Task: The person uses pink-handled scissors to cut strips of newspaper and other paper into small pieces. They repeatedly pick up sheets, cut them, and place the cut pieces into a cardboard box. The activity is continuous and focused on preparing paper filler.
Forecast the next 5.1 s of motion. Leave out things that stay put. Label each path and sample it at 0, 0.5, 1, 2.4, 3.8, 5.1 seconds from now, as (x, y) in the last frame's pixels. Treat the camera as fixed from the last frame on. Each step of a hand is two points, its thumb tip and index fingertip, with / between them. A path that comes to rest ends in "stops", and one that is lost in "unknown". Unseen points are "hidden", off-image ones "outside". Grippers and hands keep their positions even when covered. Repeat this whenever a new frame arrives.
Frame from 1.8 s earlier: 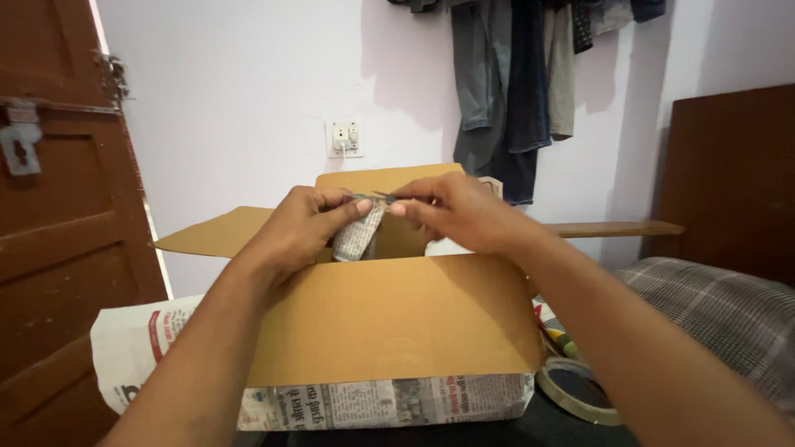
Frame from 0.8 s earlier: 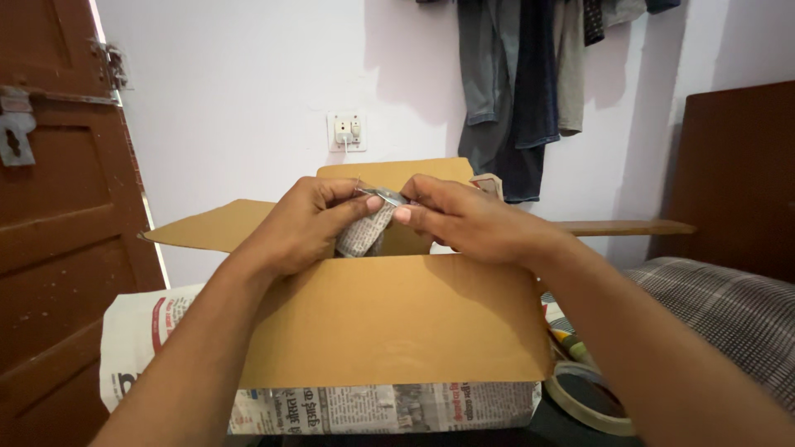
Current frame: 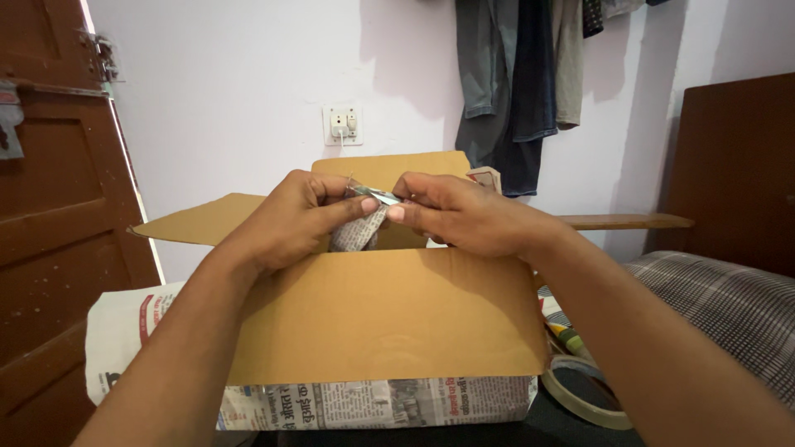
folded newspaper strip: (358, 225) (359, 230) (361, 233) (343, 211) (356, 219) (361, 230)
left hand: (370, 206)/(375, 216) (376, 215)/(379, 227) (381, 222)/(382, 235) (354, 183)/(362, 189) (366, 200)/(374, 205) (378, 215)/(375, 232)

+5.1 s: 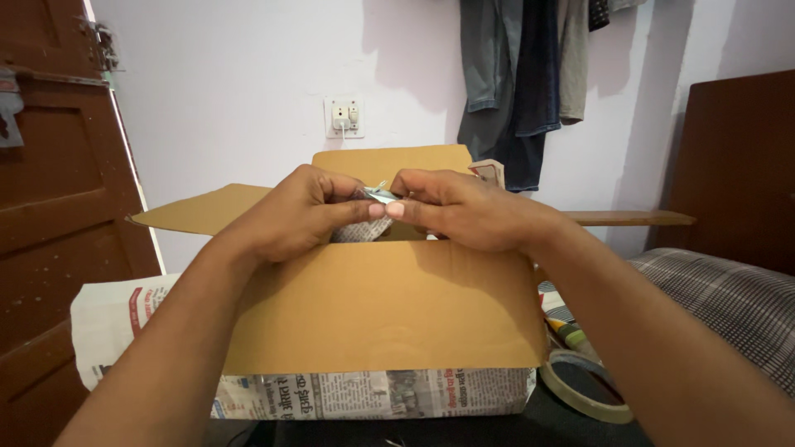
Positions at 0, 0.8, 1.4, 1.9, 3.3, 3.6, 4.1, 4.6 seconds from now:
left hand: (380, 210)/(377, 226) (380, 217)/(384, 226) (388, 220)/(387, 229) (373, 203)/(380, 211) (368, 195)/(373, 194) (369, 199)/(372, 196) (369, 204)/(371, 204) (369, 204)/(364, 189)

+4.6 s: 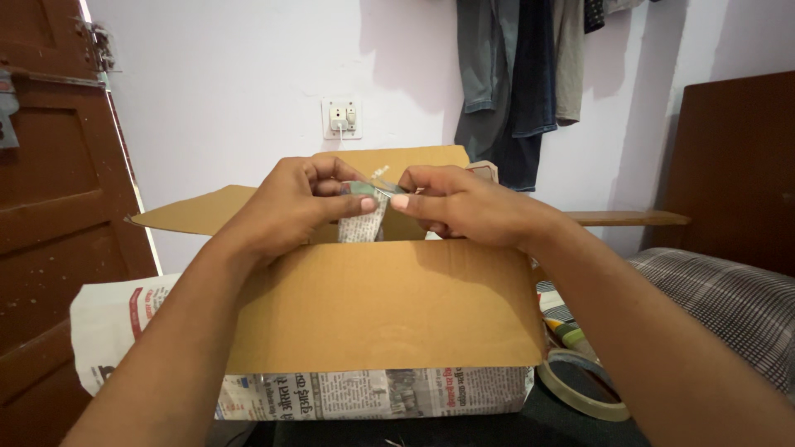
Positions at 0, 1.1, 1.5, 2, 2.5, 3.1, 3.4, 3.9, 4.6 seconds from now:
left hand: (371, 206)/(366, 191) (376, 218)/(368, 178) (374, 193)/(378, 202) (376, 199)/(382, 205) (377, 204)/(380, 214) (382, 211)/(378, 226) (385, 217)/(383, 228) (381, 211)/(379, 224) (368, 190)/(370, 200)
right hand: (396, 200)/(400, 215) (396, 209)/(405, 230) (394, 201)/(398, 218) (394, 201)/(396, 218) (393, 204)/(395, 218) (392, 208)/(395, 221) (391, 209)/(397, 224) (392, 208)/(392, 220) (396, 203)/(417, 221)

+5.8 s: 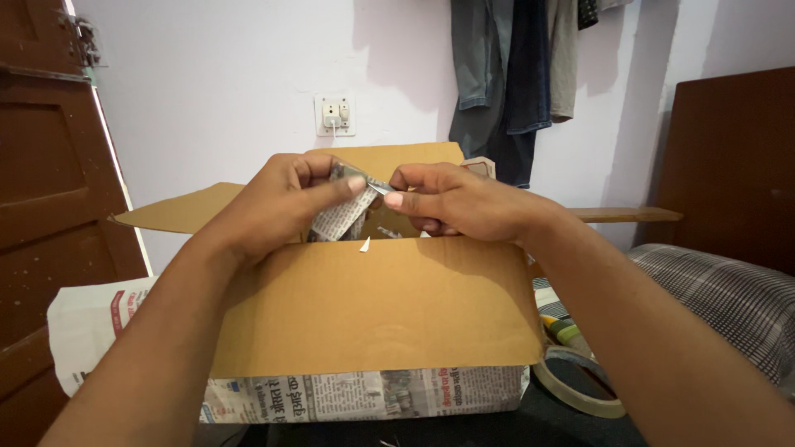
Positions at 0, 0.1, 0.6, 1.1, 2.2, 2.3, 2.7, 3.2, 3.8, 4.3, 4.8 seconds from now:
pink-handled scissors: (386, 190) (386, 190) (386, 195) (384, 194) (382, 196) (382, 195) (381, 191) (380, 191) (378, 196) (379, 196) (378, 230)
folded newspaper strip: (343, 211) (344, 212) (348, 214) (346, 215) (346, 218) (346, 217) (347, 215) (351, 220) (348, 221) (358, 224) (357, 258)
left hand: (359, 183)/(367, 191) (362, 194)/(367, 192) (362, 200)/(363, 202) (362, 200)/(364, 199) (364, 204)/(369, 205) (363, 204)/(367, 205) (359, 200)/(363, 198) (370, 206)/(370, 212) (365, 209)/(364, 218) (380, 212)/(365, 228) (377, 244)/(364, 260)
right hand: (386, 200)/(388, 216) (385, 200)/(389, 216) (384, 205)/(389, 217) (384, 207)/(387, 216) (379, 209)/(392, 215) (380, 209)/(393, 217) (381, 201)/(386, 205) (380, 205)/(383, 197) (378, 208)/(403, 209) (381, 205)/(401, 213) (381, 242)/(400, 245)

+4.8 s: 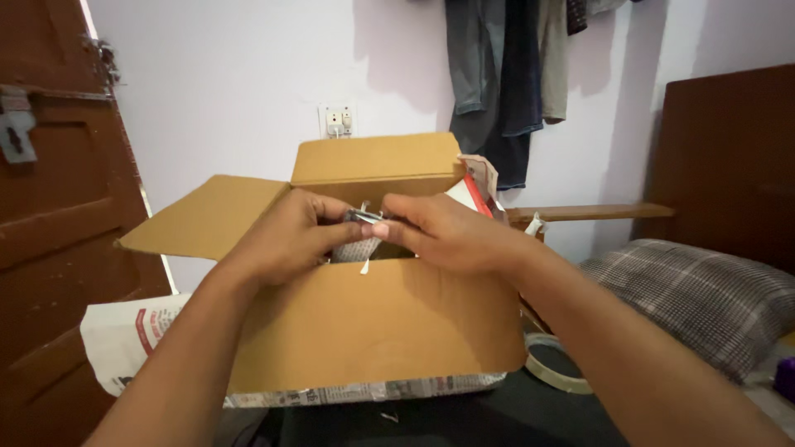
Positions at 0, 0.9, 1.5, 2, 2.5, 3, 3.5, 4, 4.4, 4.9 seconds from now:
pink-handled scissors: (374, 220) (374, 277) (375, 241) (390, 222) (404, 217) (402, 219) (406, 216) (409, 206) stops
folded newspaper strip: (355, 246) (358, 309) (358, 278) (361, 263) (371, 258) (364, 257) (370, 259) (362, 246) (363, 227) (367, 220)
open cardboard box: (373, 271) (355, 277) (361, 258) (364, 249) stops
left hand: (373, 233)/(362, 248) (377, 288)/(362, 306) (383, 254)/(377, 270) (389, 239)/(372, 251) (388, 226)/(383, 230) (384, 224)/(387, 226) (392, 226)/(390, 230) (376, 214)/(375, 211) (374, 192)/(376, 194) (377, 190)/(380, 195)
right hand: (376, 230)/(395, 234) (378, 291)/(404, 288) (379, 249)/(408, 255) (396, 235)/(414, 244) (405, 225)/(420, 242) (404, 230)/(421, 246) (408, 223)/(423, 245) (412, 217)/(426, 238) stops

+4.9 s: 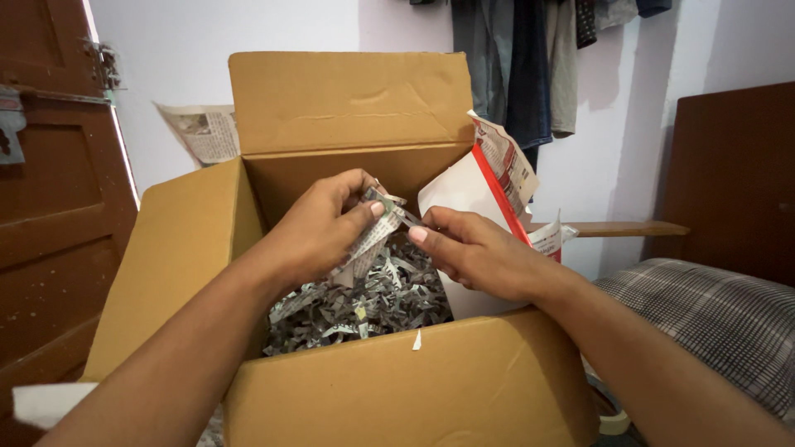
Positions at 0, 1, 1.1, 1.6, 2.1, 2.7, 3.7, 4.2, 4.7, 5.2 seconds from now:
pink-handled scissors: (412, 221) (415, 220) (415, 220) (414, 221) (412, 230) (442, 249) (415, 227) (419, 218) stops
folded newspaper strip: (369, 237) (373, 240) (373, 240) (373, 240) (382, 240) (281, 259) (342, 195) (338, 201) (333, 200) (343, 218)
open cardboard box: (371, 267) (372, 267) (372, 267) (372, 264) (374, 261) (356, 273) (368, 321) stops
left hand: (380, 206)/(383, 210) (384, 205)/(383, 208) (383, 206)/(384, 209) (386, 206)/(385, 209) (386, 217)/(383, 212) (274, 247)/(270, 242) (327, 186)/(329, 182) (322, 194)/(323, 190) (310, 207)/(315, 190) (330, 207)/(332, 203)
right hand: (414, 234)/(431, 260) (420, 226)/(437, 255) (420, 228)/(434, 255) (417, 230)/(435, 255) (414, 240)/(431, 261) (434, 264)/(456, 251) (406, 250)/(427, 229) (411, 252)/(431, 224) (410, 244)/(432, 223) (415, 247)/(434, 233)

